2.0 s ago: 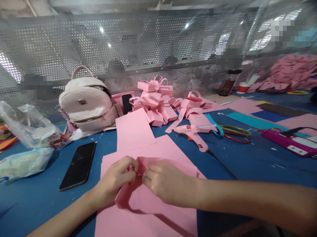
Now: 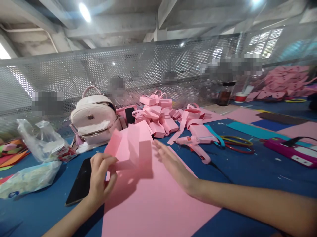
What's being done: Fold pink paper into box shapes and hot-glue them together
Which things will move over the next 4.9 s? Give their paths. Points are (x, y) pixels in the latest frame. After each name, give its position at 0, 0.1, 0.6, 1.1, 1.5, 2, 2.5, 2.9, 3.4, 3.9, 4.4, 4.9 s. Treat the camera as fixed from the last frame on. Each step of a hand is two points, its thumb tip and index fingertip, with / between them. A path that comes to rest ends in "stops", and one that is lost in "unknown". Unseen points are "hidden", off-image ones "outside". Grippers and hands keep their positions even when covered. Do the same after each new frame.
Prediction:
folded pink paper box: (130, 149) (132, 149) (139, 151) (137, 159) (136, 160) (142, 179) (147, 173) (140, 163) (134, 158) (134, 162) (137, 154) (136, 156)
left hand: (112, 165)/(118, 163) (117, 170)/(127, 169) (119, 161)/(117, 148) (130, 162)/(123, 174) (131, 162)/(127, 174) (137, 173)/(130, 186) (134, 171)/(130, 187) (130, 169)/(126, 184) (121, 169)/(127, 164) (128, 179)/(129, 162) (131, 180)/(131, 163) (130, 180)/(129, 163)
right hand: (159, 148)/(154, 140) (152, 158)/(147, 147) (150, 163)/(149, 145) (148, 164)/(145, 151) (148, 170)/(143, 154) (134, 155)/(132, 136) (142, 144)/(156, 142) (139, 136)/(134, 136) (135, 164)/(137, 168) (131, 158)/(131, 160) (128, 169)/(127, 173) (136, 159)/(134, 168)

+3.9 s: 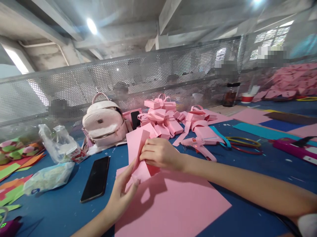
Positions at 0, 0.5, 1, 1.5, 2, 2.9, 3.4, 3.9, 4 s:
folded pink paper box: (143, 161) (145, 154) (145, 156) (144, 155) (143, 157) (141, 170) (141, 167) (137, 156) (137, 156)
right hand: (141, 158)/(140, 160) (138, 167)/(137, 171) (145, 159)/(143, 167) (142, 159)/(141, 167) (142, 160)/(140, 163) (142, 160)/(145, 170) (139, 163)/(141, 173) (136, 160)/(136, 164) (137, 161)/(137, 166)

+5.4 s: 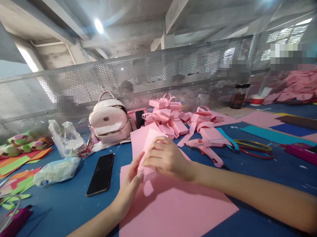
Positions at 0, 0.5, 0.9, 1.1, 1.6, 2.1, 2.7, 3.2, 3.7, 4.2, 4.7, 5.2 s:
folded pink paper box: (148, 153) (141, 148) (136, 147) (136, 149) (134, 149) (140, 151) (146, 153) (149, 153) (151, 153) (152, 146) (151, 148) (151, 150)
right hand: (148, 158)/(143, 166) (147, 153)/(145, 153) (141, 167)/(145, 170) (144, 168)/(148, 172) (145, 170)/(147, 174) (146, 168)/(147, 175) (147, 169)/(147, 174) (144, 161)/(146, 172) (145, 157)/(153, 168) (146, 152)/(151, 162) (145, 157)/(143, 162) (145, 160)/(154, 169)

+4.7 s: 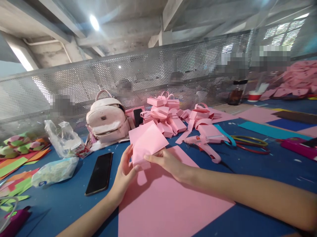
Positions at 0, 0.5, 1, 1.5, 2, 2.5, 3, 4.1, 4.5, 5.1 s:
folded pink paper box: (149, 146) (149, 148) (150, 150) (148, 150) (149, 149) (150, 151) (152, 160) (151, 156) (155, 158) (157, 168)
left hand: (138, 162)/(132, 145) (139, 163)/(140, 152) (140, 165)/(144, 156) (140, 166)/(144, 160) (140, 165)/(146, 159) (143, 169)/(148, 166) (140, 159)/(145, 164) (139, 157)/(142, 159) (144, 157)/(147, 163) (148, 160)/(148, 169)
right hand: (143, 155)/(141, 160) (142, 158)/(152, 166) (140, 165)/(137, 168) (140, 163)/(144, 159) (144, 156)/(147, 159) (142, 162)/(142, 165) (171, 153)/(163, 158) (172, 169)/(168, 164) (171, 171)/(166, 158) (171, 185)/(178, 187)

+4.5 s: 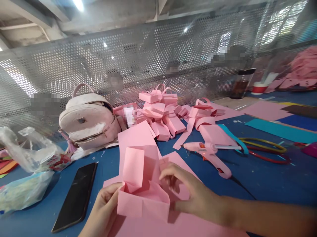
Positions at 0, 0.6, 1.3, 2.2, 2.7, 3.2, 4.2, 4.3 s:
folded pink paper box: (143, 184) (146, 203) (144, 210) (135, 168) (144, 177) (146, 199) (144, 209) (145, 209)
left hand: (126, 186)/(132, 191) (132, 189)/(133, 201) (129, 195)/(130, 201) (121, 184)/(119, 180) (121, 189)/(126, 189) (131, 207)/(133, 188) (133, 208)/(141, 198) (134, 211)/(141, 199)
right hand: (167, 206)/(159, 183) outside outside (169, 179)/(167, 164) (166, 183)/(157, 162) (167, 182)/(159, 159) (167, 198)/(161, 200) (167, 200)/(161, 199)

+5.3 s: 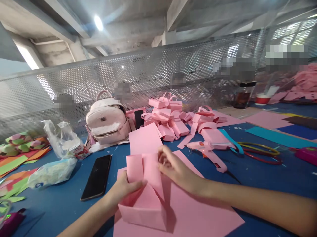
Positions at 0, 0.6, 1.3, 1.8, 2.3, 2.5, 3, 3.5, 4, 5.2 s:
folded pink paper box: (145, 192) (140, 205) (150, 183) (151, 182) (152, 185) (153, 186) (152, 185) (148, 177) (148, 175) (147, 180)
left hand: (149, 178)/(147, 175) (146, 175)/(149, 177) (152, 191)/(154, 169) (151, 192)/(156, 175) (150, 195)/(156, 178) (148, 194)/(156, 179) (149, 196)/(155, 176) (144, 185)/(151, 176) (142, 180)/(149, 168) (145, 186)/(148, 193)
right hand: (156, 166)/(157, 162) (154, 205)/(156, 210) (154, 192)/(155, 196) (154, 192)/(152, 198) (156, 199)/(164, 202) (157, 208)/(156, 206) (154, 203)/(147, 205) (153, 182)/(152, 188) (154, 179)/(155, 184) (152, 189)/(157, 191)

